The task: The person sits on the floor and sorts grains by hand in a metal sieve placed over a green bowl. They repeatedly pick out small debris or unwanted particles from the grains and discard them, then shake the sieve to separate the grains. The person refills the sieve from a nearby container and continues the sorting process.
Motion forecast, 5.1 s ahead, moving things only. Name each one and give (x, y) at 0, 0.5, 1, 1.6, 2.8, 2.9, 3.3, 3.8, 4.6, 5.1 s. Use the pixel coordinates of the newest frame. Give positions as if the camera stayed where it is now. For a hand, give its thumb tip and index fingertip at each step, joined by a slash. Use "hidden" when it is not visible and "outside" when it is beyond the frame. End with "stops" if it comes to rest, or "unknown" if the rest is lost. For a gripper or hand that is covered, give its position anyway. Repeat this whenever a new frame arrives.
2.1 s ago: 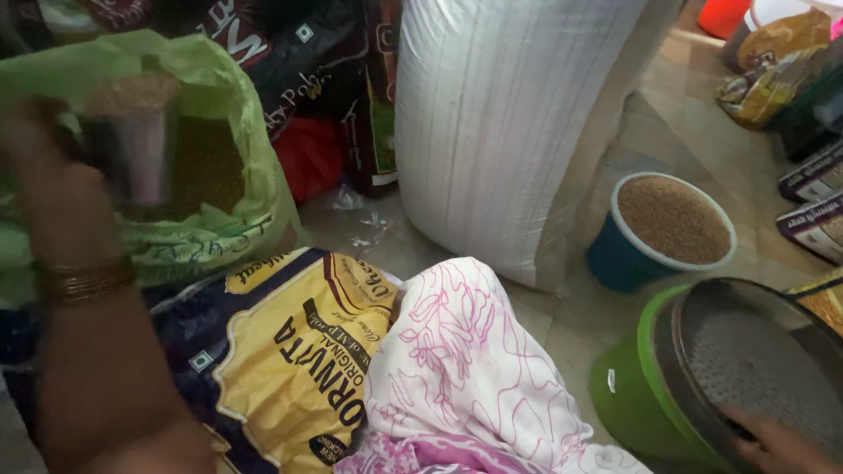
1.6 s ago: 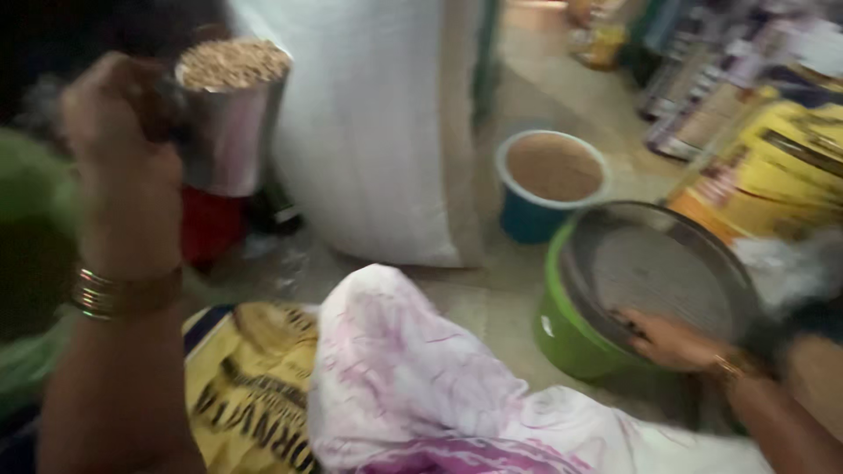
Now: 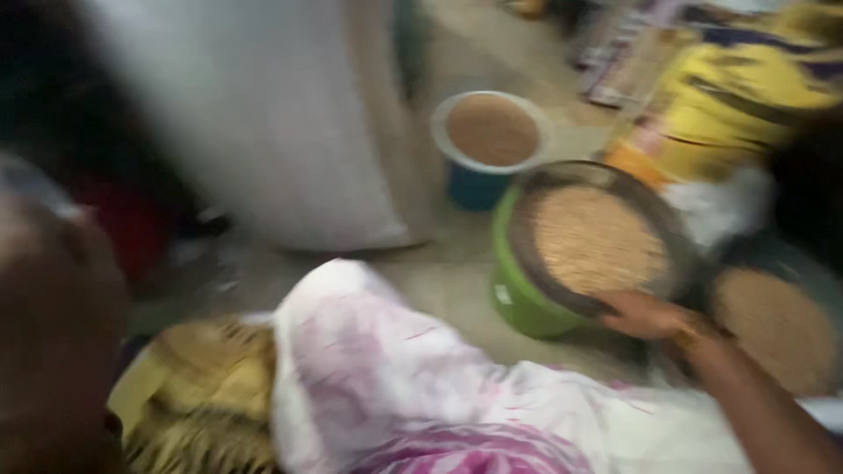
steel mug: (32, 184) outside hidden hidden hidden hidden hidden hidden hidden hidden
round metal sieve: (599, 241) (595, 235) (621, 251) (629, 253) (603, 250) (576, 238) (654, 273) (598, 250) (649, 276) (563, 239)
left hand: (169, 226)/(131, 220) outside unknown
right hand: (606, 321)/(593, 294) (602, 307)/(591, 284) (624, 329)/(608, 308) (749, 264)/(771, 248) (701, 272)/(719, 241) (676, 253)/(694, 222) (742, 304)/(758, 271) (692, 281)/(701, 252) (737, 307)/(745, 273) (666, 260)/(672, 238)

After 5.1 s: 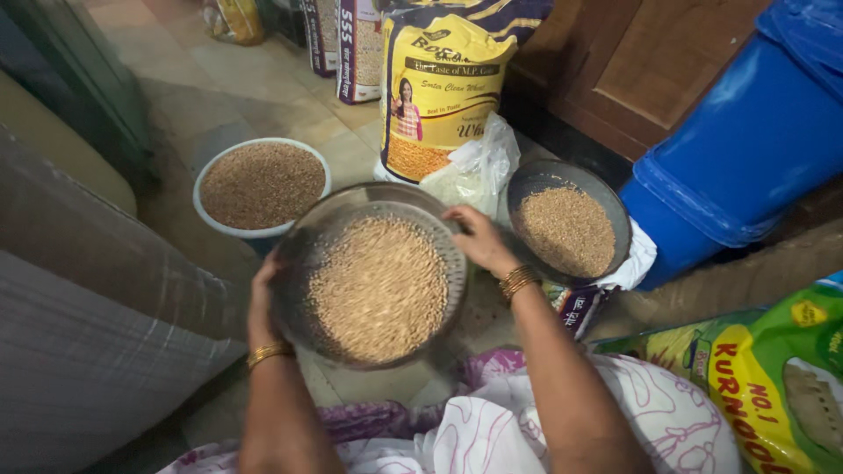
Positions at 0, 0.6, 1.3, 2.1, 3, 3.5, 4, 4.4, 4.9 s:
round metal sieve: (370, 274) (387, 270) (376, 270) (397, 267) (422, 260) stops
left hand: (289, 259)/(298, 235) (304, 257)/(313, 240) (292, 257)/(303, 235) (314, 249)/(326, 230) (338, 238)/(346, 226) stops
right hand: (461, 241)/(455, 220) (480, 238)/(478, 205) (475, 242)/(477, 225) (487, 245)/(495, 225) (507, 234)/(509, 225) (411, 215)/(409, 214) (404, 222)/(405, 220) (393, 218)/(394, 215) (438, 179)/(439, 176)

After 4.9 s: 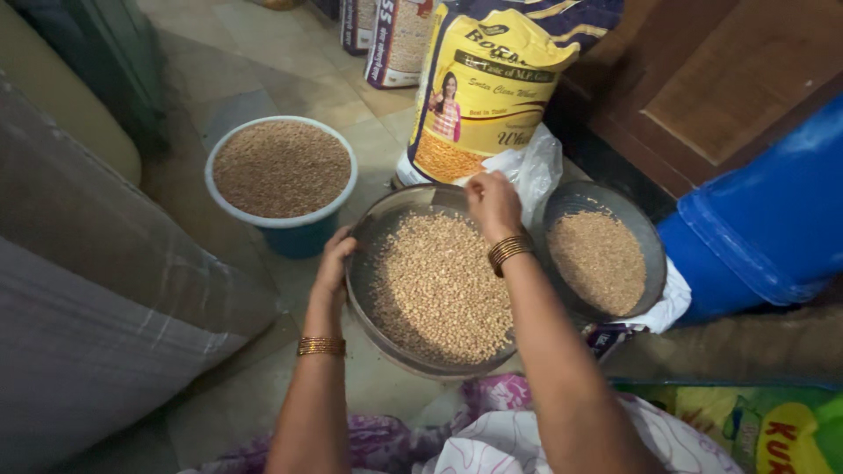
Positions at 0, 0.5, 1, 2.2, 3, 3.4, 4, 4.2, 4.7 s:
right hand: (469, 194)/(470, 190) (452, 246)/(445, 240) (450, 250)/(445, 246) (469, 212)/(467, 202) (454, 228)/(448, 225) (449, 259)/(442, 255) (441, 226)/(437, 219) (430, 241)/(431, 236) (436, 221)/(436, 223)

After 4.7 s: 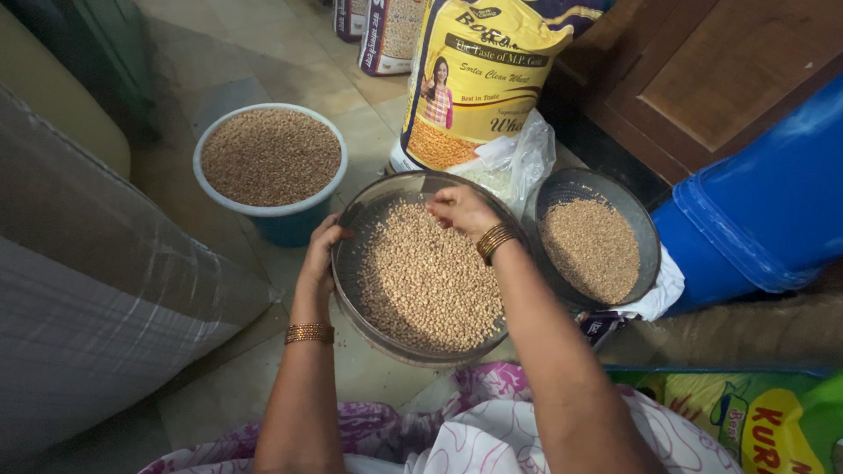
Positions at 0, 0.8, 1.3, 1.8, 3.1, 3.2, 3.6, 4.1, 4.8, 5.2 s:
right hand: (427, 209)/(427, 211) (430, 242)/(427, 241) (437, 255)/(433, 253) (435, 260)/(433, 257) (431, 198)/(424, 191) (417, 204)/(412, 200) (399, 218)/(404, 219) (406, 218)/(408, 218) (396, 215)/(400, 215) (399, 216)/(404, 216)

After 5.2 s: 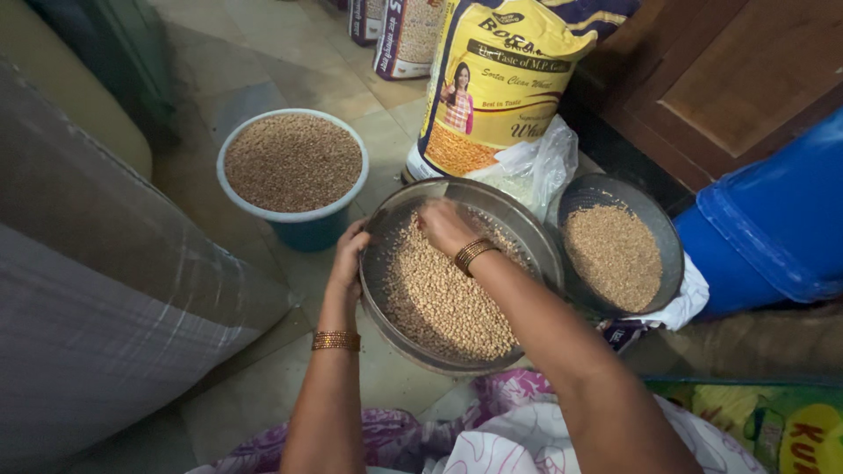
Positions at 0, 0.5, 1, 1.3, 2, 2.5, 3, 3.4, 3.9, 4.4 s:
right hand: (423, 223)/(427, 223) (467, 175)/(466, 154) (410, 230)/(410, 225) (428, 201)/(427, 198) (475, 216)/(462, 209) (448, 202)/(440, 199) (451, 202)/(448, 201) (452, 224)/(447, 219) (458, 209)/(454, 206) (463, 235)/(458, 228)

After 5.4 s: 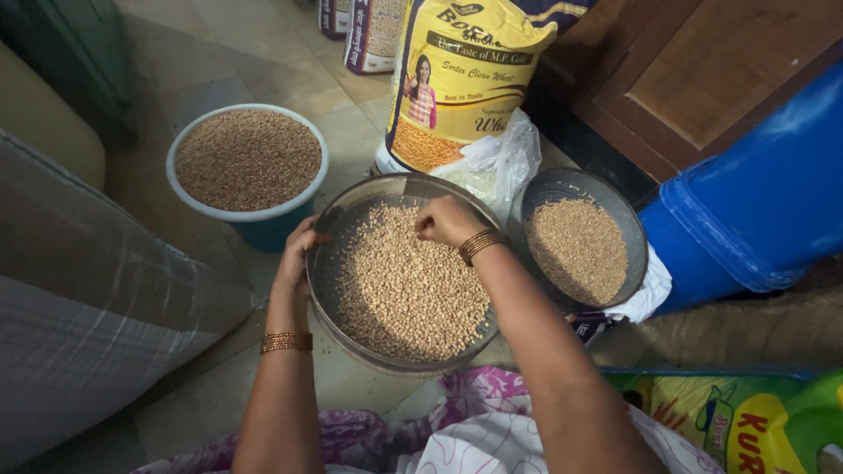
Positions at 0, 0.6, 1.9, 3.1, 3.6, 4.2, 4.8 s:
right hand: (422, 232)/(419, 229) (443, 185)/(444, 179) (441, 238)/(437, 237) (463, 183)/(459, 165) (471, 225)/(465, 225) (454, 240)/(452, 240) (474, 200)/(472, 190)

